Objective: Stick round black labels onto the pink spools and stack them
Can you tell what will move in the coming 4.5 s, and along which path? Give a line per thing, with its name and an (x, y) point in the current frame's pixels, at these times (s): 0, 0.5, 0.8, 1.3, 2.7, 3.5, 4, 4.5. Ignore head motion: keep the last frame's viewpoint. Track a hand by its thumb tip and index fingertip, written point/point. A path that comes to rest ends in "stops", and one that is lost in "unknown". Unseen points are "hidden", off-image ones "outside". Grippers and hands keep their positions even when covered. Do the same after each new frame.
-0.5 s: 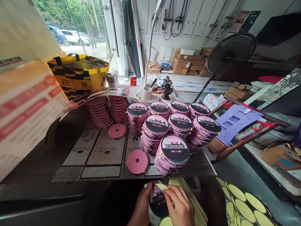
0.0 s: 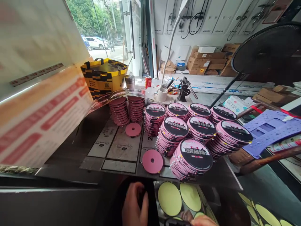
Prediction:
pink spool: (152, 161) (159, 168) (167, 188) (175, 199) (173, 202) stops
round black label: (173, 201) (173, 205) (173, 207) (177, 203) (179, 205) (174, 208) stops
left hand: (150, 186)/(146, 181) (157, 171)/(149, 161) (167, 198)/(156, 171) (172, 221)/(165, 177) outside/(164, 178) outside/(164, 179) outside/(163, 178) outside/(163, 179)

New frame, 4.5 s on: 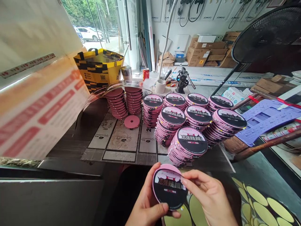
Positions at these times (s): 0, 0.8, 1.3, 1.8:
right hand: (181, 178)/(180, 179) (179, 173)/(177, 163) (176, 174)/(170, 171) (170, 198)/(171, 168)

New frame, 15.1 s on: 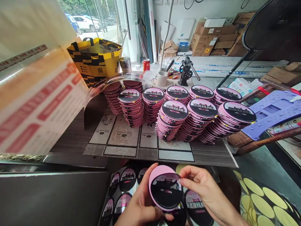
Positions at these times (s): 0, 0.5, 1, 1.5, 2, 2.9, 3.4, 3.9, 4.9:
round black label: (167, 191) (166, 191) (165, 191) (165, 190) (165, 186) (164, 187) (164, 187) (164, 186) (162, 182)
left hand: (170, 220)/(158, 165) (169, 218)/(157, 165) (168, 213)/(157, 165) (165, 205)/(158, 165) (162, 203)/(157, 164) (166, 209)/(155, 162) (166, 209)/(155, 162) (163, 206)/(156, 163) unknown
right hand: (178, 180)/(180, 179) (176, 180)/(179, 180) (176, 178)/(179, 180) (176, 180)/(179, 181) (174, 176)/(178, 179) (175, 175)/(178, 176) (174, 176)/(177, 176) (173, 177)/(176, 176) (173, 171)/(173, 167)

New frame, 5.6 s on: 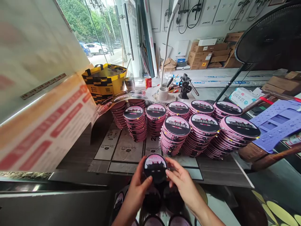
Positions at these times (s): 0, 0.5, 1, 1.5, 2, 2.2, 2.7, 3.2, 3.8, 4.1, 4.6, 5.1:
pink spool: (156, 168) (160, 169) (162, 170) (166, 178) (166, 182) (170, 184) (172, 189) stops
round black label: (156, 168) (160, 169) (162, 170) (167, 179) (170, 187) (173, 185) (174, 191) (174, 193) (173, 194) (173, 194) (172, 194) (172, 191)
left hand: (152, 174)/(146, 157) (154, 171)/(150, 156) (166, 187)/(154, 157) (168, 192)/(156, 163) (167, 204)/(159, 165) (168, 207)/(160, 166) (168, 216)/(162, 169) (178, 225)/(164, 170) (175, 224)/(163, 170) (175, 221)/(164, 170) (173, 214)/(164, 170) (172, 210)/(163, 170)
right hand: (165, 169)/(165, 160) (169, 170)/(169, 163) (170, 173)/(170, 159) (177, 171)/(173, 168) (183, 184)/(183, 185) (185, 174)/(184, 172) (183, 177)/(183, 176) (182, 179)/(183, 179) (182, 181)/(183, 180) (181, 180)/(182, 180) (182, 181)/(182, 180) (181, 182)/(181, 183)

